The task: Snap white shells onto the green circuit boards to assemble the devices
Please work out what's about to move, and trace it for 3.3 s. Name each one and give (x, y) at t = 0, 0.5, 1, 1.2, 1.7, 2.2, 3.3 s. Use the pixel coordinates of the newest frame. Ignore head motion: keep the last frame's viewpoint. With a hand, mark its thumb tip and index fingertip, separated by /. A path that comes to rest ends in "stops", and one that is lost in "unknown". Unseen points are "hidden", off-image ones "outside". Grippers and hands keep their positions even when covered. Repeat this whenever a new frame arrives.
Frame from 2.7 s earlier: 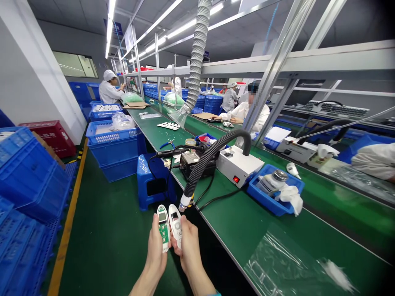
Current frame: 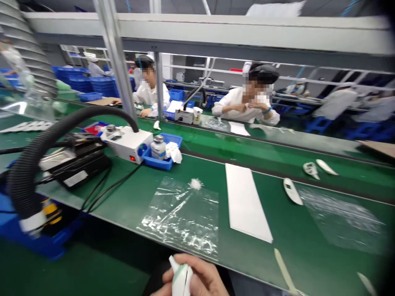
white thermometer body with green circuit board: hidden hidden (241, 212) (242, 212) (232, 230) stops
white front shell with window and buttons: hidden hidden (246, 216) (247, 216) (233, 233) stops

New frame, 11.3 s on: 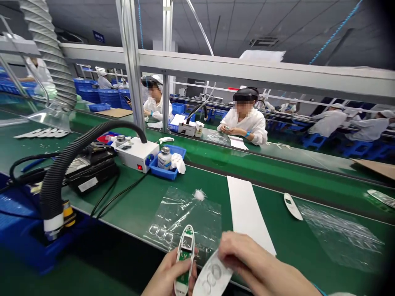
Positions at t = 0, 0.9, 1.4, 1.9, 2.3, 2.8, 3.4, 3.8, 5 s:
white thermometer body with green circuit board: (185, 259) (169, 258) (152, 256) (134, 255) (142, 260) (148, 261) (140, 268) (52, 268) (19, 288)
white front shell with window and buttons: (212, 276) (184, 239) (167, 248) (150, 256) (157, 265) (164, 266) (158, 268) hidden (52, 272)
left hand: (193, 255)/(195, 253) (184, 270)/(184, 261) unknown
right hand: (229, 259)/(221, 263) (183, 246)/(182, 256) (188, 205)/(186, 209) (172, 234)/(172, 243) (169, 237)/(171, 248) (172, 238)/(175, 250) (153, 256)/(158, 250) unknown

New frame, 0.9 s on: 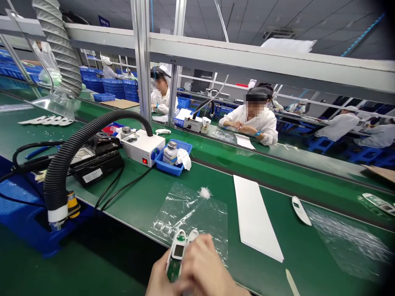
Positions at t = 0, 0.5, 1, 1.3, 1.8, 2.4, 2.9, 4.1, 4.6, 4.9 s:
white thermometer body with green circuit board: (176, 256) (158, 253) (140, 250) (148, 256) (154, 258) (146, 264) (57, 257) (25, 276) (57, 279) (79, 285)
white front shell with window and buttons: (193, 238) (174, 245) (156, 252) (163, 263) (171, 264) (165, 266) hidden (57, 262) (122, 274) (131, 279)
right hand: (192, 247)/(192, 257) (195, 202)/(192, 207) (178, 231)/(178, 241) (176, 234)/(178, 246) (179, 236)/(182, 248) (160, 254)/(164, 247) unknown

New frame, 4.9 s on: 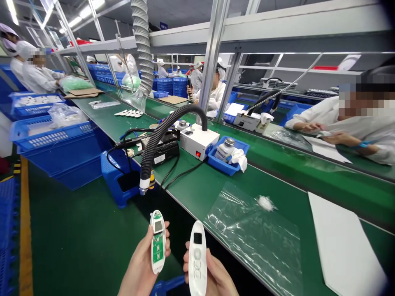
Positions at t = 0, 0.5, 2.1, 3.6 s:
white thermometer body with green circuit board: (158, 242) (170, 251) hidden (341, 293)
white front shell with window and buttons: (197, 258) (201, 262) hidden outside
left hand: (155, 226)/(166, 223) (175, 237)/(175, 231) unknown
right hand: (206, 247)/(189, 248) (209, 253)/(193, 251) outside/(366, 286) (370, 281)/(369, 293)

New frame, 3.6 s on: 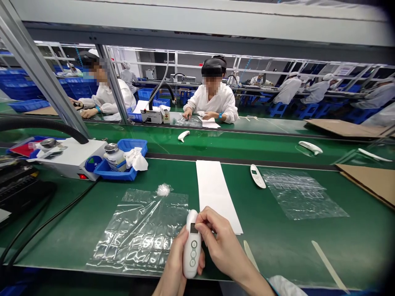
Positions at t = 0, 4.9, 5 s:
white thermometer body with green circuit board: (183, 136) (182, 233) (177, 241)
right hand: (199, 222)/(198, 232) (206, 219)/(190, 211) (195, 221)/(185, 220)

